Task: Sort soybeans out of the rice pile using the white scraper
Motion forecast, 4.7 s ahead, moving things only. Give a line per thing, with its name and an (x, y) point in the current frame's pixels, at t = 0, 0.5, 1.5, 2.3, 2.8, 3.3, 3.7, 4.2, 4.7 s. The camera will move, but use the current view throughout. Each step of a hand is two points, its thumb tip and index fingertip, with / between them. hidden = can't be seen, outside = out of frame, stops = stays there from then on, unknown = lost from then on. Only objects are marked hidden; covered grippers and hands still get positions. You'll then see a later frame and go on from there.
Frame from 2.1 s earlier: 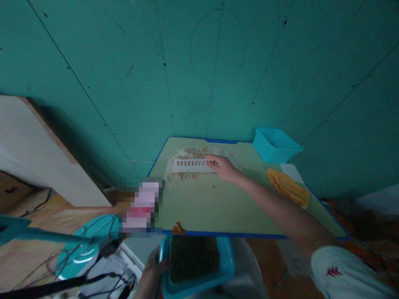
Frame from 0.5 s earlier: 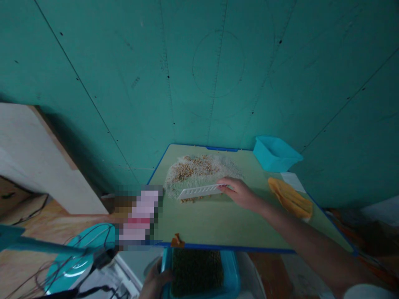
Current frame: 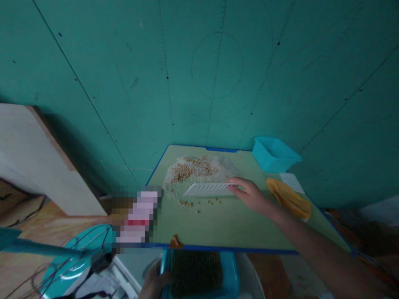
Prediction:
white slotted scraper: (209, 189) (230, 193) (225, 238) (218, 202) (196, 196) (196, 198) (194, 205) (194, 210) (197, 216)
left hand: (175, 272)/(179, 255) (178, 269)/(181, 254) (178, 272)/(179, 253) (180, 272)/(181, 253) (177, 281)/(179, 260) (176, 279)/(177, 261) (171, 278)/(173, 260) stops
right hand: (228, 186)/(223, 186) (246, 193)/(241, 191) (259, 249)/(247, 248) (243, 206)/(237, 206) (214, 195)/(208, 196) (214, 197)/(209, 197) (214, 202)/(209, 202) (215, 207)/(210, 207) (219, 211)/(214, 213)

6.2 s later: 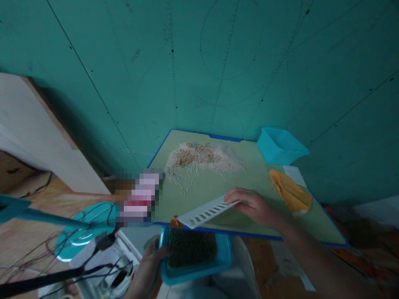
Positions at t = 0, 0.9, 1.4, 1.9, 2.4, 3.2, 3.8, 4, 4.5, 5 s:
white slotted scraper: (207, 213) (208, 197) (211, 191) (214, 204) (214, 208) (215, 207) (212, 179) (225, 175) (239, 172) (230, 166)
left hand: (173, 250)/(175, 238) (180, 247)/(183, 233) (179, 248)/(183, 234) (177, 250)/(180, 234) (173, 249)/(176, 234) (173, 250)/(175, 237) (172, 252)/(175, 236) (172, 250)/(174, 235) (173, 252)/(176, 236) (173, 253)/(175, 238)
right hand: (231, 205)/(226, 207) (225, 190)/(222, 191) (221, 180)/(223, 183) (224, 191)/(226, 194) (223, 195)/(225, 196) (226, 193)/(227, 196) (224, 175)/(226, 178) (237, 172)/(238, 175) (252, 169)/(253, 173) (241, 162)/(242, 165)

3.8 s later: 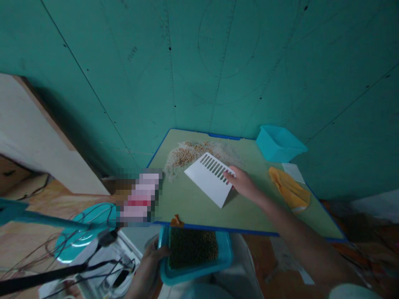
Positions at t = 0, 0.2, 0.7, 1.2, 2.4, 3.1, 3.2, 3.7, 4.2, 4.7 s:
white slotted scraper: (212, 178) (225, 174) (238, 171) (229, 165) (221, 160) (211, 166) (210, 165) (208, 166) (208, 171) (206, 176)
right hand: (224, 174)/(225, 177) (237, 171)/(238, 173) (251, 167)/(252, 171) (240, 160)/(242, 163) (232, 158)/(232, 159) (224, 163)/(223, 163) (224, 164)/(222, 163) (222, 164)/(220, 164) (222, 170)/(220, 169) (221, 174)/(220, 173)

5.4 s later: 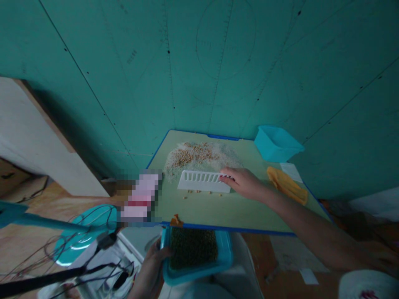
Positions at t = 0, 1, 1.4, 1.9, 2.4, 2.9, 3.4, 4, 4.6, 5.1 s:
white slotted scraper: (205, 182) (206, 190) (207, 190) (215, 182) (215, 186) (215, 189) (216, 196) (220, 210) (217, 190) (201, 183)
left hand: (175, 252)/(177, 236) (176, 252)/(179, 235) (177, 251)/(178, 237) (176, 252)/(178, 235) (177, 252)/(179, 233) (181, 250)/(184, 235) (181, 247)/(184, 234) (180, 247)/(182, 234) (176, 248)/(177, 235) (168, 255)/(167, 240)
right hand: (220, 179)/(219, 179) (222, 188)/(221, 187) (224, 186)/(224, 187) (228, 175)/(229, 178) (229, 179)/(229, 182) (228, 181)/(230, 184) (229, 188)/(231, 191) (234, 199)/(237, 204) (231, 182)/(233, 185) (209, 171)/(208, 171)

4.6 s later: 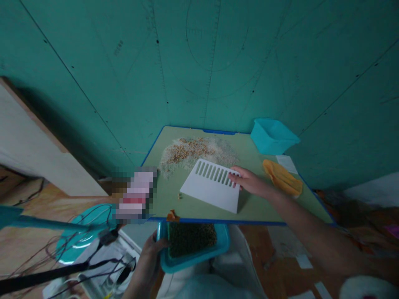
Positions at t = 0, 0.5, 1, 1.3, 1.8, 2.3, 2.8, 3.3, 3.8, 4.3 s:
white slotted scraper: (212, 185) (197, 178) (206, 193) (213, 196) (209, 173) (217, 145) (217, 152) (215, 156) (212, 162) (208, 169)
left hand: (173, 243)/(173, 230) (165, 250)/(164, 235) (167, 245)/(169, 231) (170, 246)/(172, 231) (168, 247)/(170, 232) (168, 248)/(169, 234) (171, 247)/(172, 231) stops
right hand: (226, 176)/(228, 180) (205, 166)/(203, 166) (214, 178)/(215, 180) (223, 183)/(223, 185) (223, 167)/(222, 169) (228, 142)/(224, 140) (227, 148)/(223, 148) (227, 153)/(224, 153) (226, 159)/(222, 160) (223, 165)/(218, 166)

